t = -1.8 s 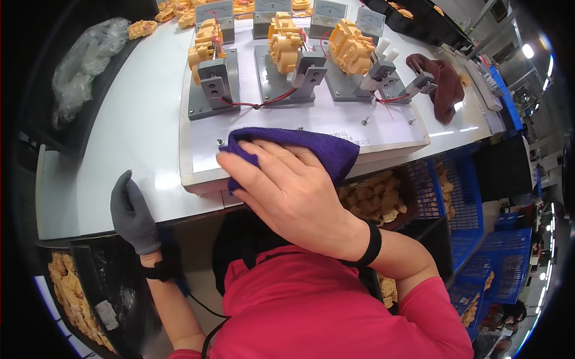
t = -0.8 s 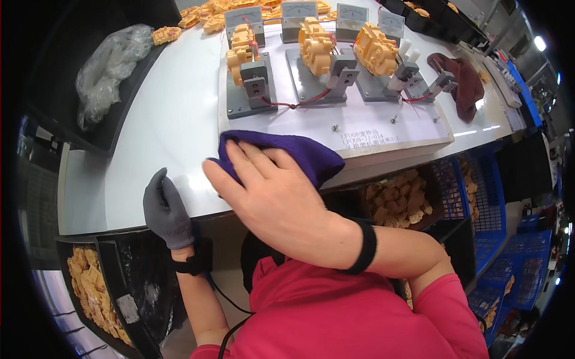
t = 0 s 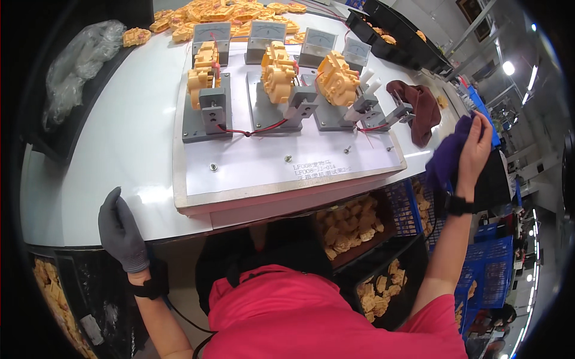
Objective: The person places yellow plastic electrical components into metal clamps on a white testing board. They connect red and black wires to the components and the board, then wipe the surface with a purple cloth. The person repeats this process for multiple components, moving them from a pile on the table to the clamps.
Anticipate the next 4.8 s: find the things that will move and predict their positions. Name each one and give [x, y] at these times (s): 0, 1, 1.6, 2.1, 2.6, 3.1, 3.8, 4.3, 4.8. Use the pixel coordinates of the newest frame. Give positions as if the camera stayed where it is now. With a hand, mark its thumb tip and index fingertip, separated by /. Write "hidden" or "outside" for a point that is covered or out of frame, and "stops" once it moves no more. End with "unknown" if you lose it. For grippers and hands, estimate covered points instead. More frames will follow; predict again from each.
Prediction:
purple cloth: [448, 154] [415, 143] stops
left hand: [117, 203]/[115, 190] [113, 220]/[109, 203] [115, 228]/[112, 212] [119, 223]/[116, 206] [125, 208]/[123, 195] [127, 212]/[125, 197] [128, 219]/[126, 202] [126, 219]/[122, 203] [108, 220]/[104, 205]
right hand: [478, 119]/[475, 112] [350, 161]/[351, 152] [352, 166]/[355, 158] [355, 163]/[358, 155] [362, 157]/[364, 153] [357, 162]/[356, 150] [348, 172]/[354, 156] [366, 169]/[366, 159] [355, 163]/[356, 147]

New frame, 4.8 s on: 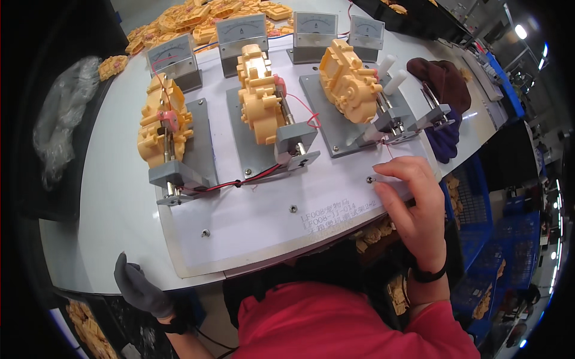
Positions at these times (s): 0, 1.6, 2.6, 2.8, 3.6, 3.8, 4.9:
left hand: [126, 268]/[119, 253] [124, 257]/[119, 245] [190, 226]/[180, 209] [181, 222]/[177, 206] [206, 229]/[197, 218] [208, 228]/[200, 217] [202, 224]/[195, 216]
right hand: [380, 188]/[381, 171] [272, 207]/[289, 198] [274, 203]/[292, 198] [278, 203]/[297, 199] [299, 197]/[301, 184] stops

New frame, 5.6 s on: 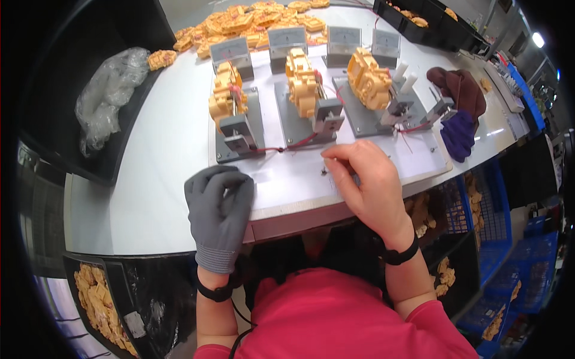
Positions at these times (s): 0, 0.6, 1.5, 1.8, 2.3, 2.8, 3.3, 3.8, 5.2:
right hand: [331, 165]/[333, 159] [331, 162]/[333, 157] [331, 163]/[332, 158] [330, 164]/[331, 158] [329, 165]/[331, 159] [329, 163]/[331, 158] [330, 163]/[331, 156] [331, 165]/[333, 160] [327, 176]/[332, 171]

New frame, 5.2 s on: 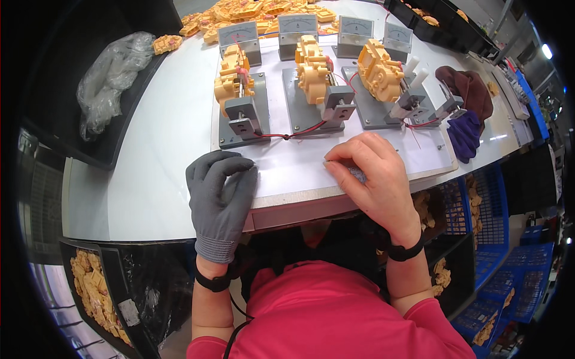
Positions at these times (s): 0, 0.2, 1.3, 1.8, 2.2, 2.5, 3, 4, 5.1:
left hand: [249, 177]/[245, 166] [249, 177]/[245, 166] [219, 179]/[216, 169] [225, 172]/[224, 163] [220, 173]/[219, 163] [215, 168]/[213, 159] [222, 170]/[220, 158] [270, 193]/[267, 176] [254, 191]/[251, 177]

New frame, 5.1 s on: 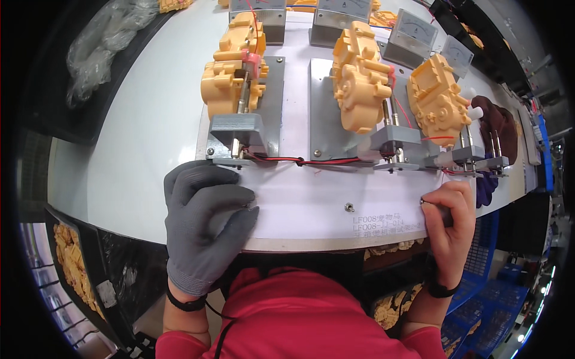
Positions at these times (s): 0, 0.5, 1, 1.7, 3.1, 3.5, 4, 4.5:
left hand: [246, 213]/[245, 200] [245, 213]/[241, 197] [244, 212]/[242, 197] [243, 209]/[242, 195] [248, 195]/[244, 179] [243, 196]/[241, 183] [239, 201]/[238, 188] [226, 214]/[223, 199]
right hand: [425, 207]/[430, 199] [424, 205]/[427, 197] [422, 206]/[427, 198] [423, 205]/[431, 195] [360, 210]/[365, 198] [404, 207]/[410, 192] [424, 201]/[429, 193] [344, 236]/[362, 220]

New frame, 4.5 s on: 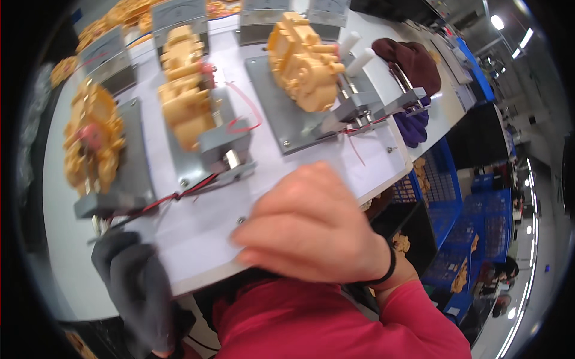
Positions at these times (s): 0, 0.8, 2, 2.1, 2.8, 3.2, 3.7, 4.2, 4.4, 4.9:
left hand: [156, 265]/[147, 253] [147, 280]/[140, 268] [156, 276]/[140, 265] [151, 272]/[139, 263] [150, 255]/[139, 248] [145, 256]/[135, 244] [148, 256]/[142, 243] [149, 256]/[142, 244] [148, 254]/[142, 242] [146, 259]/[139, 242]
right hand: [252, 251]/[258, 232] [243, 260]/[243, 245] [243, 250]/[230, 237] [246, 249]/[234, 234] [236, 240]/[228, 222] [226, 230]/[231, 218] [216, 227]/[229, 216] stops

